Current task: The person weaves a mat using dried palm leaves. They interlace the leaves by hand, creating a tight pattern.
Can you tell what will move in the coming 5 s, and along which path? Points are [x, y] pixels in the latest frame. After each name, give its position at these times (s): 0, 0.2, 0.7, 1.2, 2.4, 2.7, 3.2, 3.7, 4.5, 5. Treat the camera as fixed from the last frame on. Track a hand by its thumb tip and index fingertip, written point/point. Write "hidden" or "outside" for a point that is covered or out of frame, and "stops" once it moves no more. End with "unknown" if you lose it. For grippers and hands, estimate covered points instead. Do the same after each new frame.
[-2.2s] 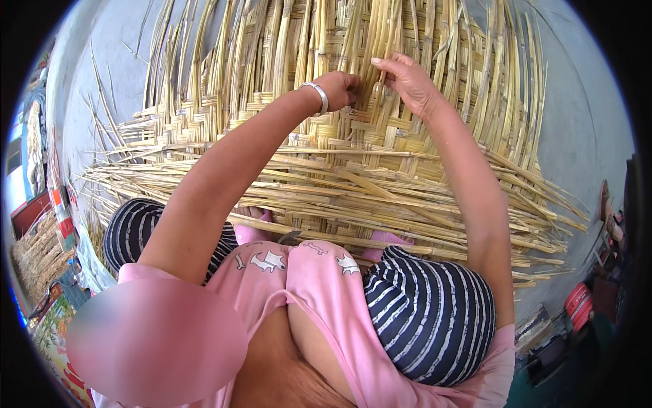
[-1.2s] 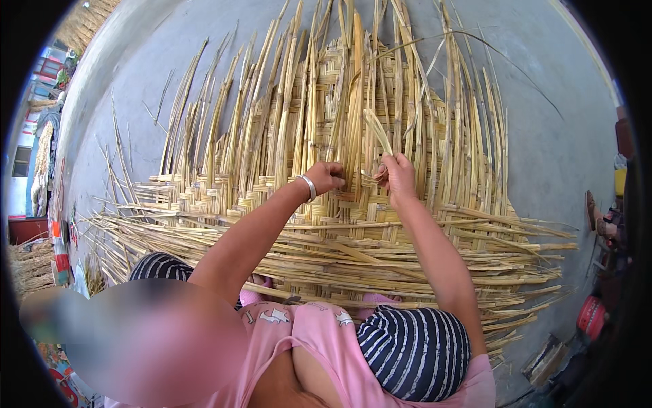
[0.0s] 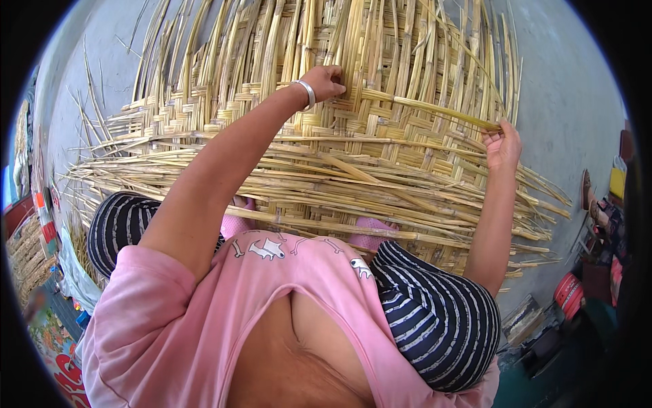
long yellow-green palm strip: [433, 109] [425, 122] [444, 121] [448, 130] [477, 155] [474, 170] [466, 170] [349, 30] [395, 52] [375, 37]
left hand: [343, 90]/[343, 82] [341, 91]/[339, 73] [358, 102]/[340, 71] [360, 107]/[355, 80] [405, 124]/[401, 115] [413, 135]/[408, 121] [397, 126]/[392, 111] [370, 79]/[362, 80] [393, 86]/[383, 76] [380, 86]/[375, 79]
right hand: [499, 117]/[498, 118] [484, 129]/[482, 129] [505, 127]/[502, 127] [506, 129]/[505, 132] [540, 181]/[539, 183] [534, 184]/[533, 186] [536, 254]/[533, 250] [573, 94]/[588, 78] [429, 73]/[437, 79] [434, 80]/[440, 82]

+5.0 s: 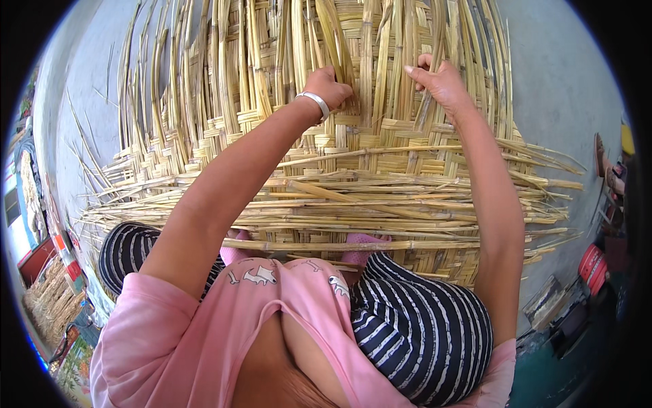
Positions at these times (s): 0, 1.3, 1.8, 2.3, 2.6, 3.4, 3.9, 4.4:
long yellow-green palm strip: [332, 36] [368, 11] [370, 20] [369, 22] [389, 25] [460, 85] [458, 94] [455, 112]
left hand: [349, 89]/[343, 82] [408, 89]/[392, 85] [393, 85]/[384, 83] [384, 65]/[376, 57] [389, 67]/[392, 68] [379, 71]/[382, 69] [390, 126]/[376, 86] [390, 139]/[382, 107]
right hand: [405, 71]/[415, 70] [398, 43]/[415, 39] [420, 45]/[422, 43] [446, 12]/[409, 17] [420, 27]/[396, 31] [445, 93]/[449, 100] [440, 94]/[444, 102] [438, 114]/[441, 121]

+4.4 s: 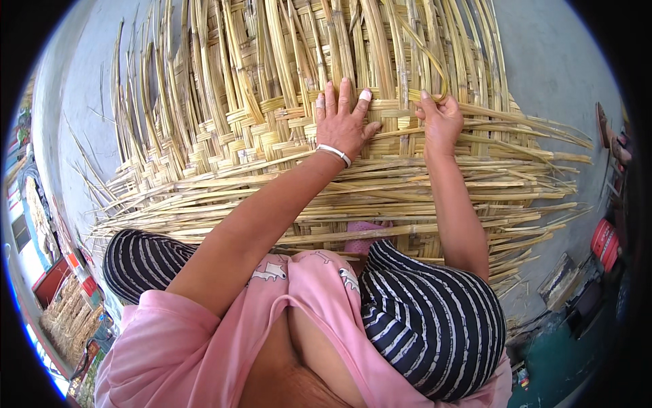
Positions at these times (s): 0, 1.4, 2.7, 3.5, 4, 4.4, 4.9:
long yellow-green palm strip: [441, 87] [446, 79] [459, 90] [534, 169] [509, 122] [512, 136] [522, 119]
left hand: [378, 122]/[366, 91] [334, 137]/[319, 106] [337, 102]/[326, 85] [499, 209]/[503, 203] [405, 139]/[411, 108] [376, 129]/[379, 101] [368, 133]/[375, 105]
right hand: [423, 91]/[427, 97] [433, 86]/[435, 91] [483, 69]/[485, 72] [569, 116]/[538, 98] [579, 163]/[577, 165] [585, 219]/[585, 219] [613, 229]/[608, 210]

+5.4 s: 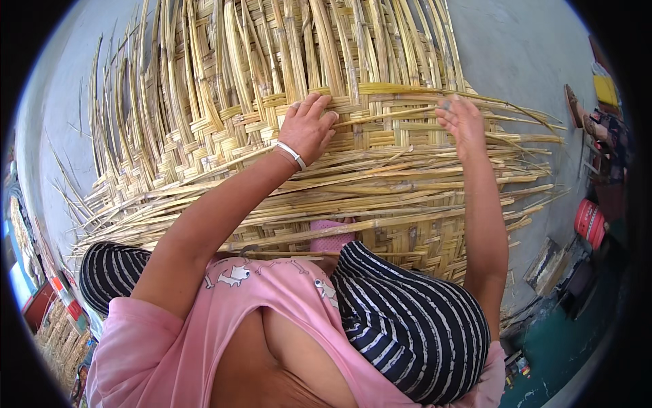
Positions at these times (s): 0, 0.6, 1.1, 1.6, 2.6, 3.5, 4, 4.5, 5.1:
long yellow-green palm strip: [464, 96] [454, 90] [447, 97] [442, 95] stops
long pale tan palm strip: hidden hidden hidden hidden [212, 188] [188, 58] [227, 39] [227, 35] [211, 36]
left hand: [330, 130]/[333, 115] [365, 98]/[353, 99] [359, 101]/[354, 96] [241, 144]/[233, 140] [139, 197]/[140, 196] [189, 76]/[196, 81] [226, 58]/[230, 59] [227, 55]/[228, 57] [216, 54]/[219, 55]
right hand: [455, 96]/[449, 96] [434, 86]/[433, 83] [406, 100]/[409, 96] [375, 129]/[377, 120] [333, 171]/[353, 173] [338, 85]/[337, 57] [296, 59]/[300, 51] [267, 50]/[268, 43] [233, 46]/[230, 44]

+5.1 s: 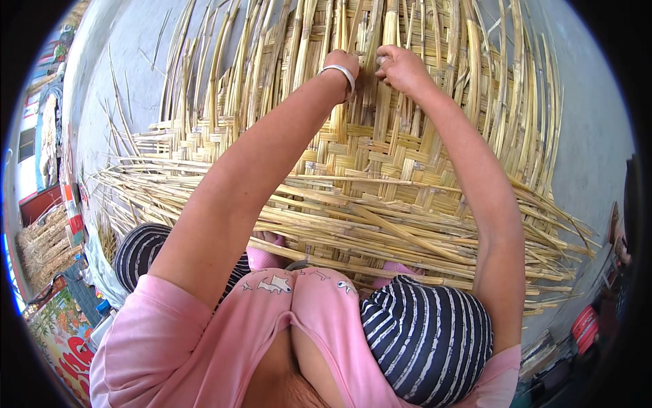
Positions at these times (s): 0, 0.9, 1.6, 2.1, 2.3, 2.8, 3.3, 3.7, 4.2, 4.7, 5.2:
long pale tan palm strip: [352, 36] [333, 36] [367, 68] [356, 74] [359, 75] [358, 69] [365, 70] [407, 63] [407, 81] [401, 102] [433, 115]
left hand: [352, 56]/[353, 59] [343, 53]/[345, 56] [374, 76]/[380, 81] [355, 75]/[370, 75] [361, 78]/[376, 79] [359, 79]/[369, 70] [368, 82]/[380, 70] [379, 82]/[383, 86] [352, 93]/[341, 100] [356, 113]/[339, 119] [352, 106]/[336, 113]
right hand: [381, 62]/[375, 57] [371, 50]/[379, 54] [396, 59]/[396, 52] [428, 77]/[437, 68] [421, 75]/[427, 76] [457, 68]/[444, 72] [423, 51]/[405, 58] [484, 37]/[468, 30] [502, 75]/[491, 73] [457, 47]/[446, 51] [499, 137]/[492, 134]

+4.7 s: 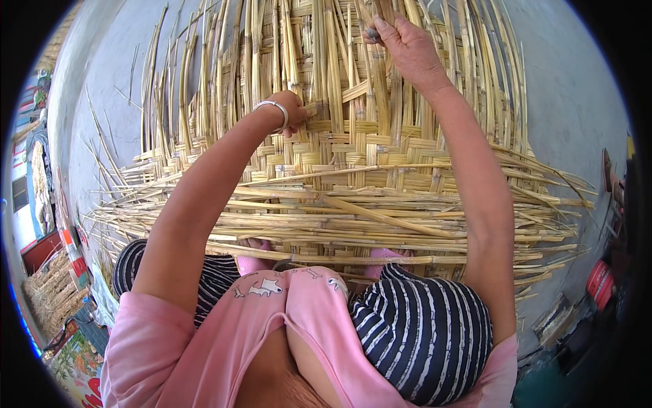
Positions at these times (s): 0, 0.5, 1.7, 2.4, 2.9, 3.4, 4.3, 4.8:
long pale tan palm strip: [351, 93] [384, 97] [347, 112] [357, 115] [373, 115] [397, 115] [399, 100] [398, 97]
left hand: [310, 112]/[296, 122] [306, 107]/[292, 117] [302, 116]/[288, 121] [332, 127]/[344, 105] [343, 114]/[351, 110] [414, 123]/[397, 116] [404, 103]/[390, 106] [403, 103]/[387, 109]
right hand: [378, 23]/[373, 30] [457, 102]/[450, 101] [446, 109]/[441, 109] [441, 112]/[437, 111] [458, 119]/[447, 116] [482, 89]/[449, 99] [414, 73]/[424, 75] [414, 75]/[417, 70]

